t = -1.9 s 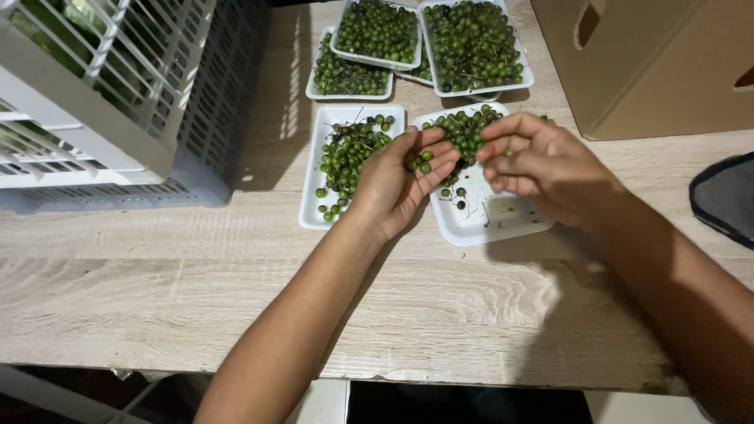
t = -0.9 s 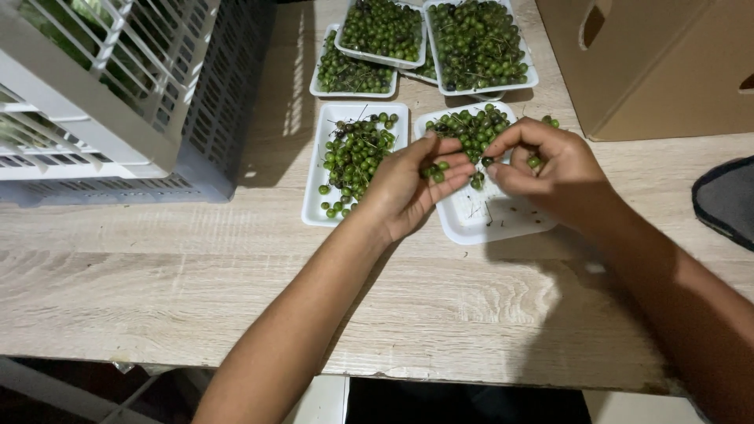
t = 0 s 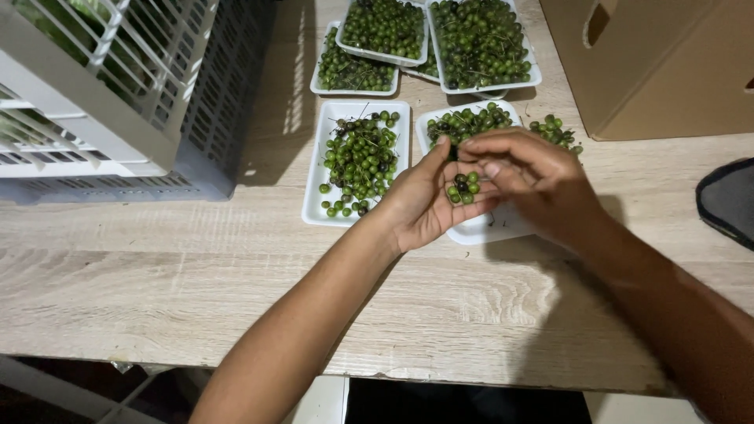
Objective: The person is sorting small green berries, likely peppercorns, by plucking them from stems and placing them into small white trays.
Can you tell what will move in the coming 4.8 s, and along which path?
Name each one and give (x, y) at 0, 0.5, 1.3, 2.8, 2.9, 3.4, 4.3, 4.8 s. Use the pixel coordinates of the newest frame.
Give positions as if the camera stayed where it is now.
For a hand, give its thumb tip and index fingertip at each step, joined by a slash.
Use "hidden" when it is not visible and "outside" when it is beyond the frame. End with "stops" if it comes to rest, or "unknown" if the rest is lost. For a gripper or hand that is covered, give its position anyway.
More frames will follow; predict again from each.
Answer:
handful of green and dark berries: (463, 188) (416, 146) (416, 148) (418, 149) (418, 149) (418, 153) (454, 184) (422, 150)
left hand: (445, 136)/(489, 157) (388, 112)/(435, 122) (390, 112)/(435, 124) (396, 113)/(438, 125) (396, 115)/(438, 125) (398, 115)/(439, 128) (442, 134)/(482, 161) (406, 121)/(442, 131)
right hand: (491, 168)/(472, 153) (502, 181)/(456, 157) (511, 175)/(473, 157) (496, 201)/(490, 189) (495, 210)/(490, 202) (494, 204)/(478, 188) (487, 174)/(474, 150) (503, 172)/(466, 150)

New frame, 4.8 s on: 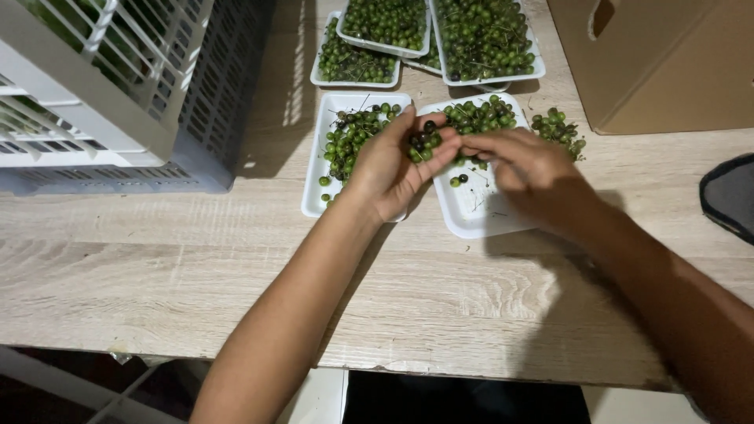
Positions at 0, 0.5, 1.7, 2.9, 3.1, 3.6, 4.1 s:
handful of green and dark berries: (423, 143) (418, 140) (457, 171) (360, 90) (329, 102) hidden hidden
left hand: (407, 113)/(443, 123) (402, 111)/(437, 120) (447, 134)/(477, 153) (359, 86)/(360, 75) (352, 102)/(348, 92) (349, 131)/(361, 116) (358, 107)/(366, 98)
right hand: (504, 165)/(468, 142) (469, 197)/(456, 189) (492, 170)/(478, 151) (502, 152)/(494, 145) (502, 146)/(494, 141) stops

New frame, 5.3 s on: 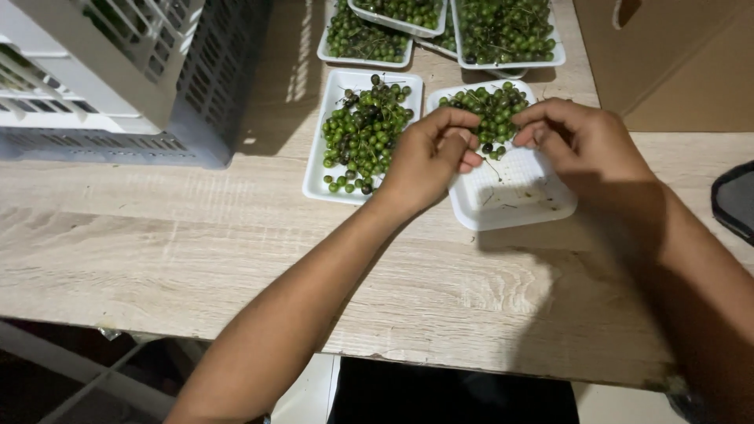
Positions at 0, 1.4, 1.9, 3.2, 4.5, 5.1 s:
left hand: (463, 135)/(480, 125) (467, 129)/(483, 125) (487, 140)/(502, 150) (436, 113)/(466, 113) (449, 111)/(478, 121) (452, 107)/(491, 135)
right hand: (534, 135)/(510, 126) (508, 176)/(493, 175) (515, 152)/(502, 139) (515, 150)/(497, 149) (508, 193)/(505, 191) (498, 163)/(493, 156)

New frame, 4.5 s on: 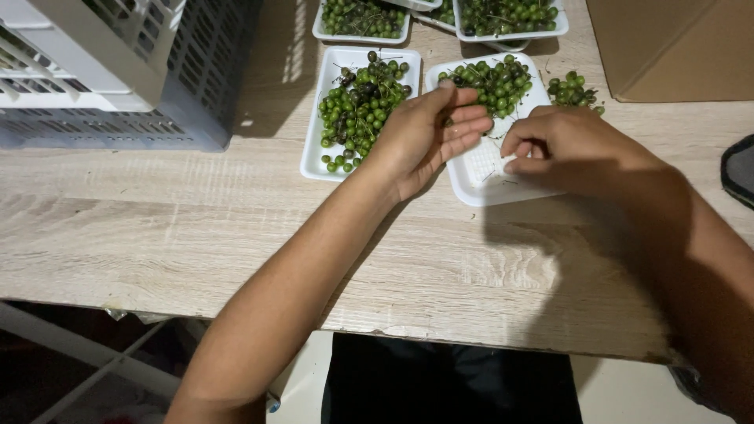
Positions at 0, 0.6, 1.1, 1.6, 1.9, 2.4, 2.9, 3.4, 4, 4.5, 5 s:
handful of green berries: hidden hidden hidden (462, 160) (462, 163) (458, 158) (441, 134) (430, 125) stops
dark green berry: hidden (468, 134) (473, 141) (475, 143) (477, 148) hidden hidden hidden hidden hidden hidden
small black berry: hidden hidden hidden hidden hidden hidden hidden (473, 145) (473, 145) (504, 118) (535, 91)
left hand: (448, 85)/(479, 96) (451, 80)/(493, 109) (459, 82)/(501, 114) (464, 87)/(505, 124) (463, 87)/(505, 126) (460, 84)/(497, 118) (428, 61)/(478, 87) (414, 58)/(462, 80) (402, 56)/(450, 72) (404, 58)/(451, 74) (407, 57)/(455, 76)
right hand: (510, 170)/(507, 168) (499, 138)/(494, 130) (497, 128)/(497, 125) (495, 132)/(483, 119) (486, 161)/(477, 138) (587, 82)/(582, 80) (593, 88)/(570, 80) (544, 105)/(507, 90) (515, 134)/(492, 147) (494, 152)/(479, 144) (547, 93)/(525, 83)

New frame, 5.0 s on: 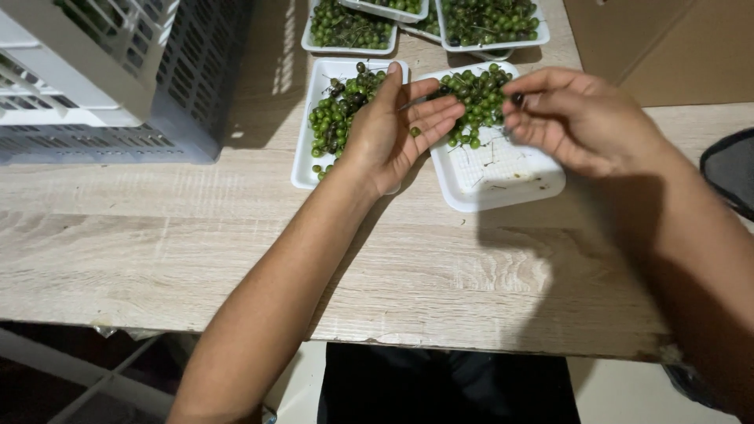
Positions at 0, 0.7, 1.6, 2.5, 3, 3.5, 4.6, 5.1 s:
handful of green berries: (415, 131) (420, 137) (415, 133) (416, 132) (417, 134) (439, 154) (407, 113) (402, 112)
left hand: (393, 68)/(440, 85) (401, 71)/(447, 92) (394, 70)/(441, 87) (396, 68)/(443, 86) (397, 70)/(443, 88) (435, 84)/(480, 116) (388, 71)/(429, 77) (382, 67)/(424, 75)
right hand: (529, 101)/(508, 91) (573, 92)/(552, 84) (483, 157)/(480, 147) (484, 162)/(473, 153) (467, 191)/(460, 190) (489, 143)/(483, 137) (496, 161)/(452, 114) (507, 133)/(488, 122)

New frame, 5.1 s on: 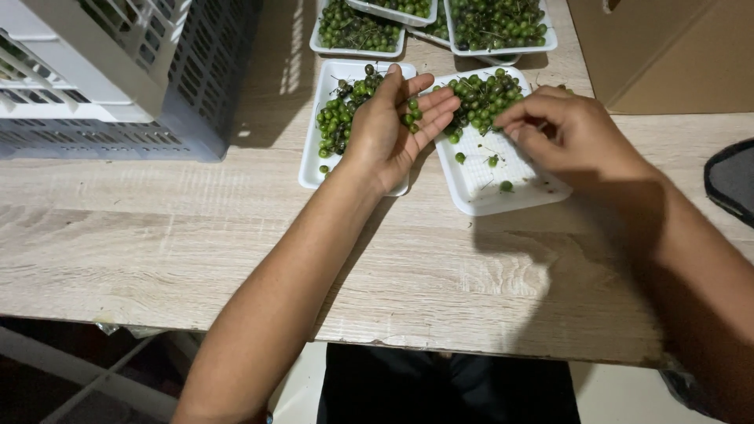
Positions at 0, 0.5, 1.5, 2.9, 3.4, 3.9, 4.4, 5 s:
handful of green berries: (411, 115) (414, 116) (426, 127) (423, 120) stops
left hand: (393, 70)/(433, 79) (395, 71)/(435, 81) (416, 76)/(460, 97) (404, 72)/(449, 89) stops
right hand: (516, 139)/(497, 127) (506, 169)/(493, 172) (486, 158)/(482, 149) (542, 118)/(512, 100) (546, 120)/(510, 93) (524, 126)/(488, 83) (543, 104)/(526, 98) (530, 161)/(523, 155)

